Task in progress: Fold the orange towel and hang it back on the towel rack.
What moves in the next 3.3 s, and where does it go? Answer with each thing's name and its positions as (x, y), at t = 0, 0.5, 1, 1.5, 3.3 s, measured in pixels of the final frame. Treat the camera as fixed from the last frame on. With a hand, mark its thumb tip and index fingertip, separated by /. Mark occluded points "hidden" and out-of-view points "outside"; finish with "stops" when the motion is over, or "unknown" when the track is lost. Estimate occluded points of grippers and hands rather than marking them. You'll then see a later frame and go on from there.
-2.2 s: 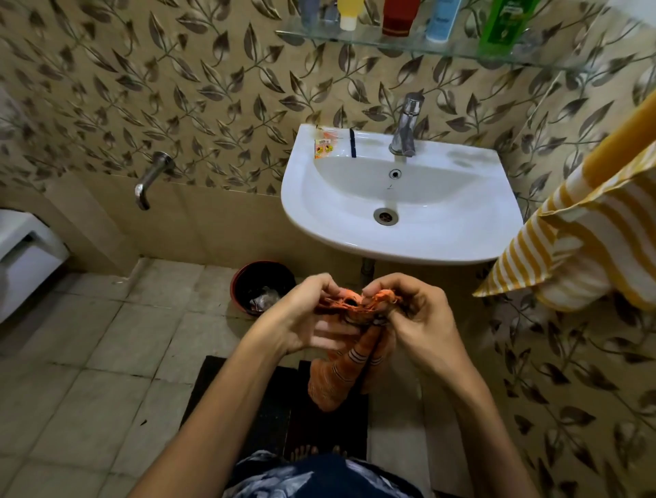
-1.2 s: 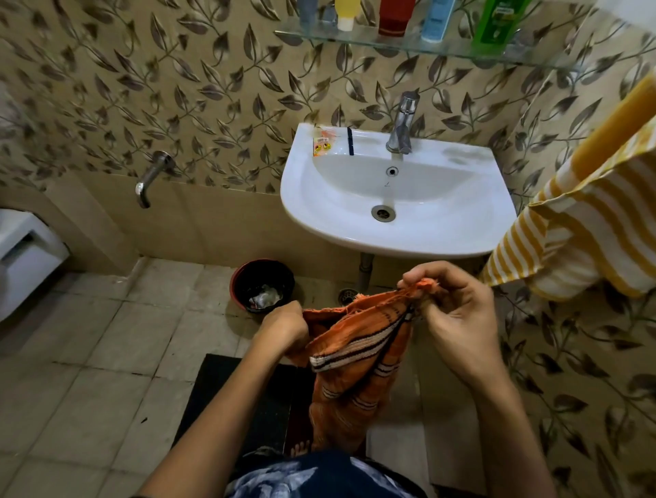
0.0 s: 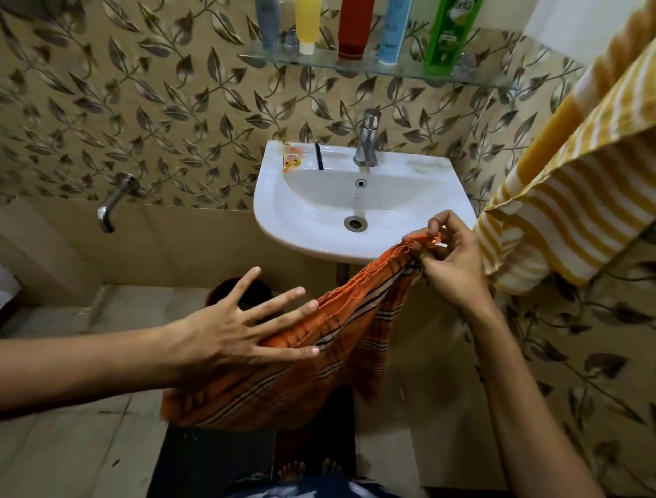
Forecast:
orange plaid towel: (328, 344) (324, 360) (304, 341) (361, 276) outside
left hand: (199, 375)/(315, 339) (308, 333)/(293, 245) (335, 302)/(277, 241) (321, 222)/(307, 207) outside
right hand: (411, 243)/(428, 237) (393, 291)/(369, 284) (336, 303)/(323, 280) (427, 196)/(445, 180) outside

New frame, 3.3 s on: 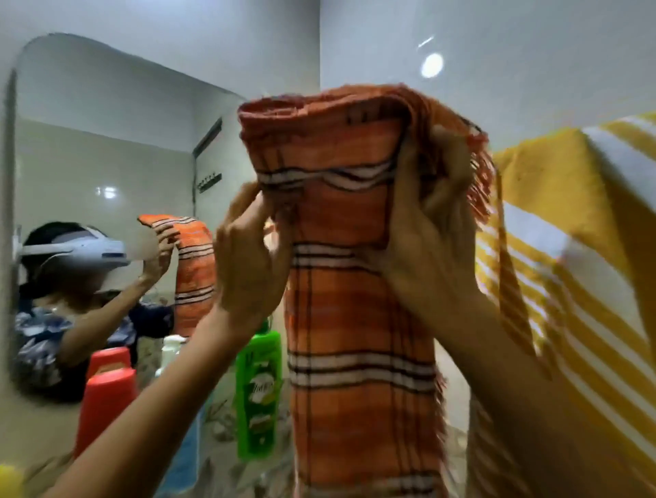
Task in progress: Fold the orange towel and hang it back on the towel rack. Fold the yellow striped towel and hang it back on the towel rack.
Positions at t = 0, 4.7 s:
orange plaid towel: (354, 293) (431, 293)

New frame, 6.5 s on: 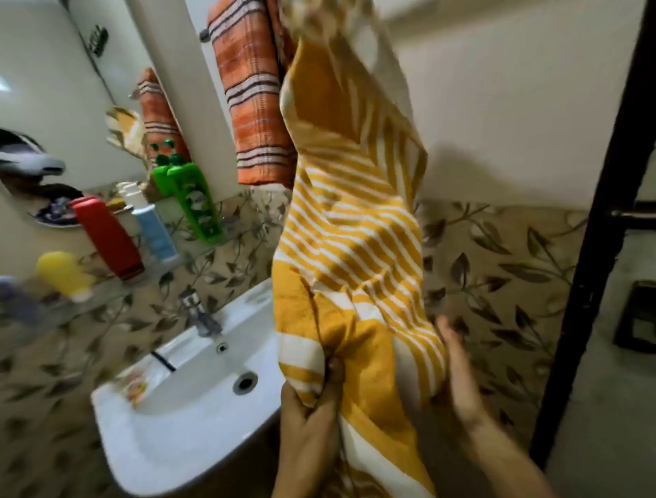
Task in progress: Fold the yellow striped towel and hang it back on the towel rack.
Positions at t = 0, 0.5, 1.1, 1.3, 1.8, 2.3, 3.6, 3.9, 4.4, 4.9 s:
yellow and white striped towel: (354, 257) outside outside outside (425, 458) outside outside outside outside outside
left hand: (335, 352)/(322, 345) outside outside outside (355, 467)/(385, 472) (384, 465)/(387, 497) outside outside outside outside
right hand: (434, 314)/(404, 322) outside/(425, 483) (411, 458)/(414, 452) (406, 407)/(425, 404) (386, 359)/(375, 329) (382, 482)/(384, 495) (348, 485)/outside (335, 448)/(339, 439) (322, 461)/(350, 482) (338, 402)/(353, 428)

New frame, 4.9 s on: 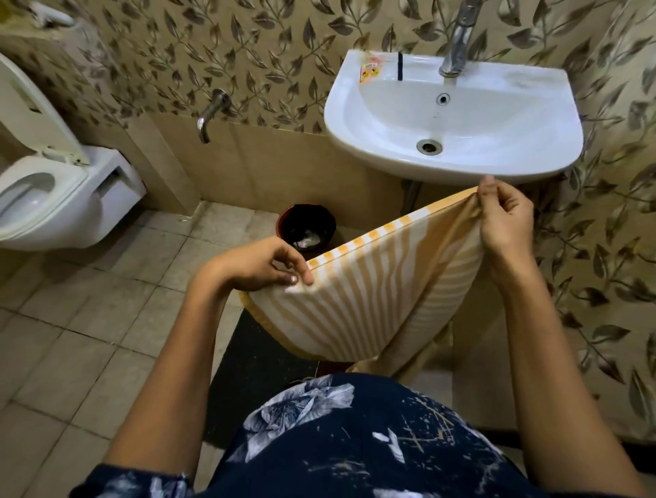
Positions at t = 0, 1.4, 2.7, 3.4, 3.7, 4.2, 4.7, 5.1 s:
yellow and white striped towel: (379, 293) (348, 326) (335, 324) (318, 315) (317, 301) (300, 282) (323, 283) (304, 266)
left hand: (298, 279)/(314, 284) (325, 230)/(337, 260) (316, 281)/(331, 286) (315, 290)/(327, 257) (283, 255)/(298, 249) (207, 222)/(220, 204) (321, 260)/(328, 256) (264, 231)/(276, 226)
right hand: (485, 173)/(473, 202) (340, 276)/(351, 296) (341, 297)/(340, 294) (302, 267)/(309, 277) (303, 287)/(323, 288) (335, 287)/(358, 300) (333, 267)/(338, 263) (317, 266)/(322, 274)

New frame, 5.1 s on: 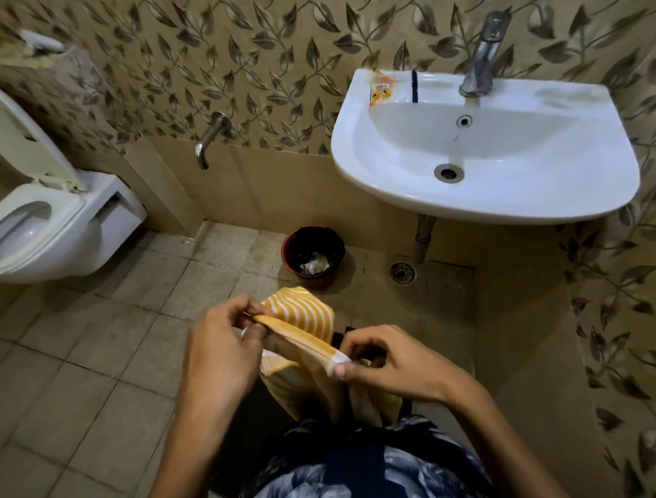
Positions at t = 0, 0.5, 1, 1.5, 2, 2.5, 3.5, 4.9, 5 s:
yellow and white striped towel: (313, 365) (300, 450) (318, 451) (297, 438) (305, 462) (303, 467) (328, 464) (324, 385) (327, 377)
left hand: (262, 317)/(276, 317) (316, 403)/(331, 340) (255, 381)/(275, 379) (248, 403)/(230, 318) (267, 388)/(276, 394) (296, 424)/(319, 354) (322, 450)/(348, 413) (297, 358)/(296, 287) (329, 362)/(341, 307)
right hand: (329, 365)/(336, 370) (301, 376)/(304, 397) (333, 414)/(344, 402) (325, 395)/(367, 417) (307, 428)/(342, 419) (312, 431)/(324, 449) (324, 458)/(319, 452) (345, 354)/(381, 366) (342, 354)/(368, 361)

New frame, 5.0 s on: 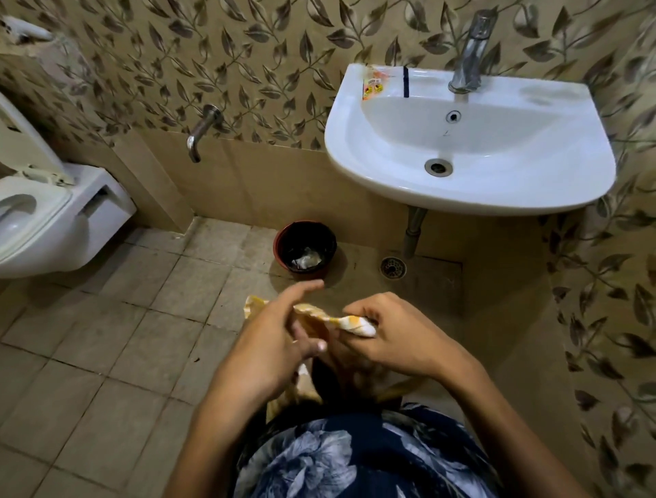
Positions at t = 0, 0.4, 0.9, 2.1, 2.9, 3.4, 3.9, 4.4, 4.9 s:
yellow and white striped towel: (323, 354) (330, 354) (325, 384) (263, 395) (422, 354) (414, 363) (405, 373) (395, 386) (395, 362)
left hand: (325, 341)/(336, 287) (287, 311)/(293, 314) (312, 330)/(301, 302) (287, 333)/(288, 342) (307, 344)/(314, 348) unknown
right hand: (338, 333)/(362, 339) (333, 326)/(350, 326) (320, 335)/(313, 322) (282, 337)/(273, 332) outside unknown

